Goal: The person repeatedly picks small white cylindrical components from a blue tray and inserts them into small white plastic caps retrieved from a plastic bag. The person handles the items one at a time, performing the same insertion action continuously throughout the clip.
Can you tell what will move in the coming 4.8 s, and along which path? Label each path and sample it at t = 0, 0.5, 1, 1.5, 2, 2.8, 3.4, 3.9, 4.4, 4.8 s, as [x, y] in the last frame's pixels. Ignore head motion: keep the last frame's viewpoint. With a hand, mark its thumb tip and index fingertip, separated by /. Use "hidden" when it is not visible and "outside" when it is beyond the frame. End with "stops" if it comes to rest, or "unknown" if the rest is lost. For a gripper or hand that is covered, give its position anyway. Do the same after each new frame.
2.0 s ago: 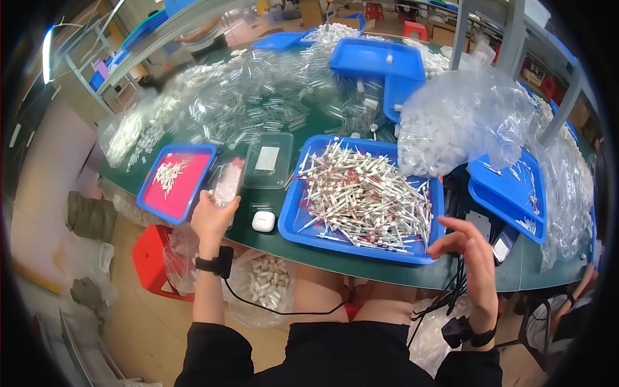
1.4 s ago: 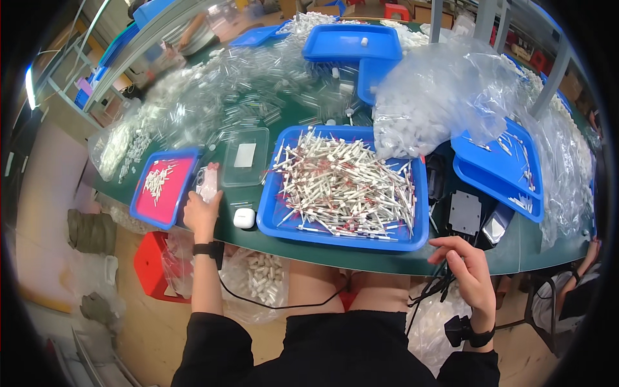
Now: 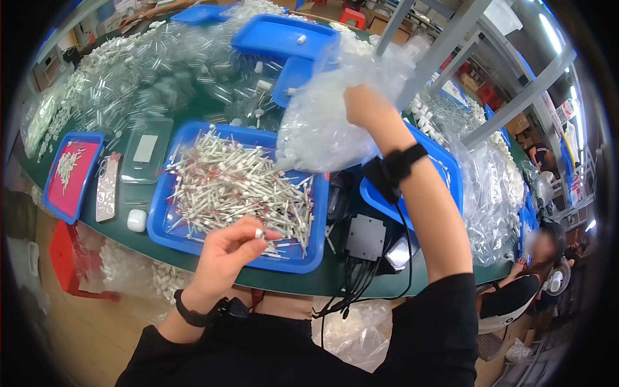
clear plastic bag of white caps: [334, 116] [340, 123] [333, 130] [335, 145] [330, 152] stops
white stick with red wire: [259, 234] [229, 249] [231, 248] [253, 246] [262, 279] [269, 264] [271, 284] [252, 270] [240, 281] [230, 290]
round white plastic cap: hidden hidden hidden hidden hidden [413, 216] [405, 306] [301, 256] [289, 290] [282, 298]
left hand: [262, 244]/[272, 237] [225, 241]/[239, 218] [225, 245]/[240, 230] [250, 253]/[262, 241] [261, 280]/[268, 272] [266, 267]/[272, 255] [267, 292]/[272, 266] [238, 275]/[262, 270] [246, 288]/[250, 275] [234, 289]/[246, 280]
right hand: [352, 105]/[349, 106] [356, 131]/[357, 128] [340, 152]/[338, 152] [329, 161]/[331, 143] [344, 139]/[346, 132] [406, 214]/[411, 213] [399, 300]/[407, 284] [304, 266]/[293, 243] [285, 306]/[288, 277] [277, 315]/[279, 280]

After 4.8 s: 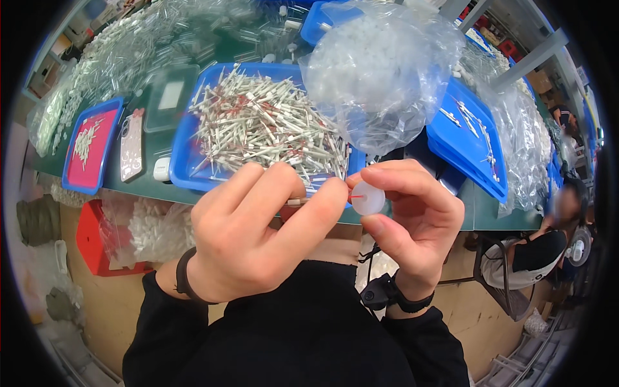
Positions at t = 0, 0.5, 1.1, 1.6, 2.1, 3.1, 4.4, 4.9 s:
white stick with red wire: [298, 201] [306, 201] [328, 199] [335, 211] [338, 222] [493, 153] hidden hidden
round white plastic cap: [368, 198] [351, 201] [348, 200] [350, 210] [348, 217] [489, 144] hidden hidden
left hand: [300, 202]/[321, 181] [297, 211]/[325, 185] [302, 199]/[327, 186] [295, 211]/[330, 193] [302, 225]/[329, 199] [270, 154]/[274, 126] [257, 153]/[260, 147] [255, 155]/[261, 149]
right hand: [359, 225]/[366, 172] [346, 218]/[352, 175] [347, 215]/[352, 183] [348, 219]/[351, 191] [346, 223]/[348, 200] [485, 151]/[487, 141] unknown

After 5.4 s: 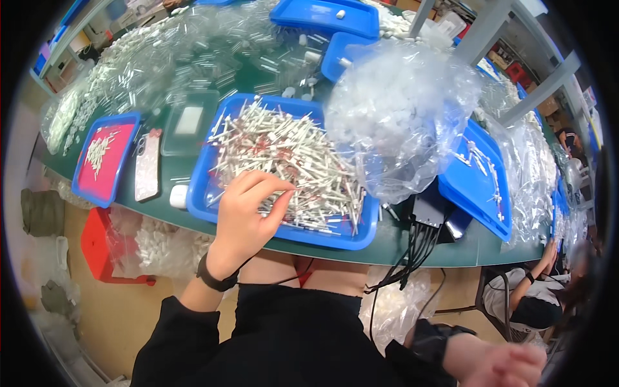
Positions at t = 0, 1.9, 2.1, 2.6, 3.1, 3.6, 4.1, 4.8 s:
white stick with red wire: hidden [290, 257] [306, 210] [312, 207] [344, 239] [347, 244] [343, 244] [344, 253]
round white plastic cap: hidden hidden hidden [407, 160] [370, 239] [362, 245] [358, 240] [351, 250]
left hand: [282, 194]/[287, 188] [291, 229]/[286, 230] [306, 213]/[305, 213] [313, 209]/[325, 213] [354, 245]/[354, 239] [338, 252]/[350, 234] [335, 246]/[340, 239] [326, 253]/[339, 247]

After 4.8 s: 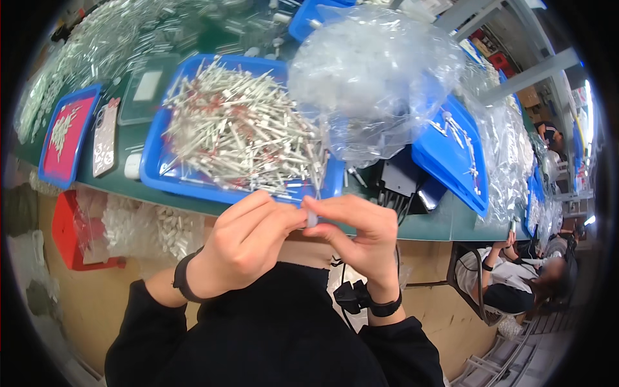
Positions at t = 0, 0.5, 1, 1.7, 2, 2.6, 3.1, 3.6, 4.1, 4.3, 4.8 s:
white stick with red wire: [304, 222] [455, 129] hidden hidden hidden hidden hidden hidden hidden hidden hidden
round white plastic cap: [311, 219] [445, 114] stops
white stick with red wire: hidden hidden hidden [266, 162] [285, 202] [320, 202] [304, 201] [308, 202] [307, 206] [308, 211] [312, 224]
round white plastic cap: hidden hidden hidden [374, 76] [364, 171] [338, 199] [322, 203] [318, 201] [313, 206] [314, 210] [321, 221]
left hand: [282, 222]/[295, 214] [227, 137]/[243, 115] [237, 149]/[243, 137] [258, 180]/[281, 158] [289, 175]/[300, 182] [308, 209]/[316, 206] [295, 203]/[308, 178] [284, 210]/[297, 196] [283, 220]/[298, 198] [285, 221]/[297, 201] [288, 220]/[303, 213]
right hand: [309, 226]/[307, 200] [457, 154]/[463, 143] [374, 90]/[373, 76] [369, 84]/[374, 67] [348, 177]/[348, 151] [336, 216]/[331, 180] [320, 217]/[324, 189] [315, 214]/[316, 187] [311, 217]/[312, 192] [308, 221]/[312, 195] [313, 233]/[319, 205]

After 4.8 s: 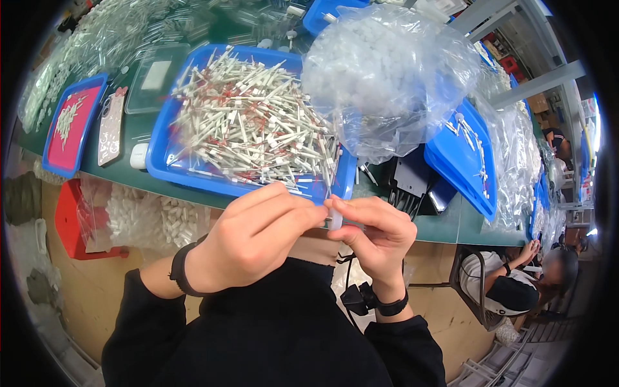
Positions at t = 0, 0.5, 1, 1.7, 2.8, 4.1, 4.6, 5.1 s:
white stick with red wire: [326, 222] [413, 198] [474, 178] [480, 153] hidden hidden hidden hidden
round white plastic cap: [335, 219] [328, 219] [486, 183] [472, 148] hidden hidden hidden hidden
white stick with red wire: hidden hidden hidden hidden hidden [288, 162] [278, 149] [313, 179]
round white plastic cap: hidden hidden hidden hidden hidden [358, 161] [310, 201] [349, 183]
left hand: [301, 216]/[318, 209] [310, 224]/[315, 208] [278, 159]/[294, 131] [261, 115]/[261, 108] [243, 78]/[249, 69] [278, 129]/[291, 136] [271, 143]/[268, 118] [294, 186]/[323, 162]
right hand: [325, 230]/[334, 202] [320, 228]/[328, 205] [472, 186]/[482, 168] [467, 149]/[474, 142] [464, 137]/[468, 131] [352, 183]/[355, 142] [315, 210]/[306, 185] [353, 194]/[348, 164]

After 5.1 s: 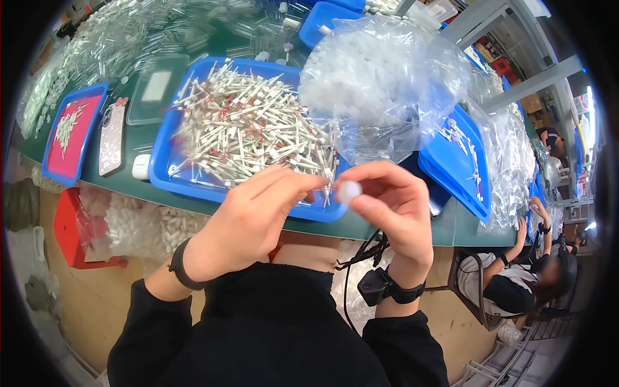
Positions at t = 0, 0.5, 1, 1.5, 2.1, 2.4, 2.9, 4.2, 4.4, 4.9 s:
white stick with red wire: [314, 190] [329, 194] [330, 191] [320, 200] [321, 204] hidden hidden hidden hidden hidden
round white plastic cap: [348, 193] [354, 184] [346, 189] [332, 199] [330, 205] [325, 209] [476, 170] hidden hidden hidden
white stick with red wire: hidden hidden hidden hidden hidden hidden hidden [274, 186] [284, 200] [328, 181]
round white plastic cap: hidden hidden hidden hidden hidden hidden hidden [376, 84] [353, 155] [357, 169]
left hand: [297, 196]/[323, 173] [321, 199]/[323, 191] [321, 196]/[328, 188] [318, 208]/[329, 168] [290, 208]/[311, 194] [290, 213]/[312, 196] [274, 143]/[285, 119] [270, 173]/[285, 170] [293, 175]/[316, 177] [319, 185]/[329, 185]
right hand: [352, 203]/[347, 175] [358, 196]/[353, 161] [344, 203]/[354, 175] [325, 212]/[336, 178] [325, 215]/[329, 192] [321, 217]/[323, 194] [474, 168]/[474, 162] [376, 98]/[380, 71] [357, 166]/[358, 129] [359, 181]/[356, 153]

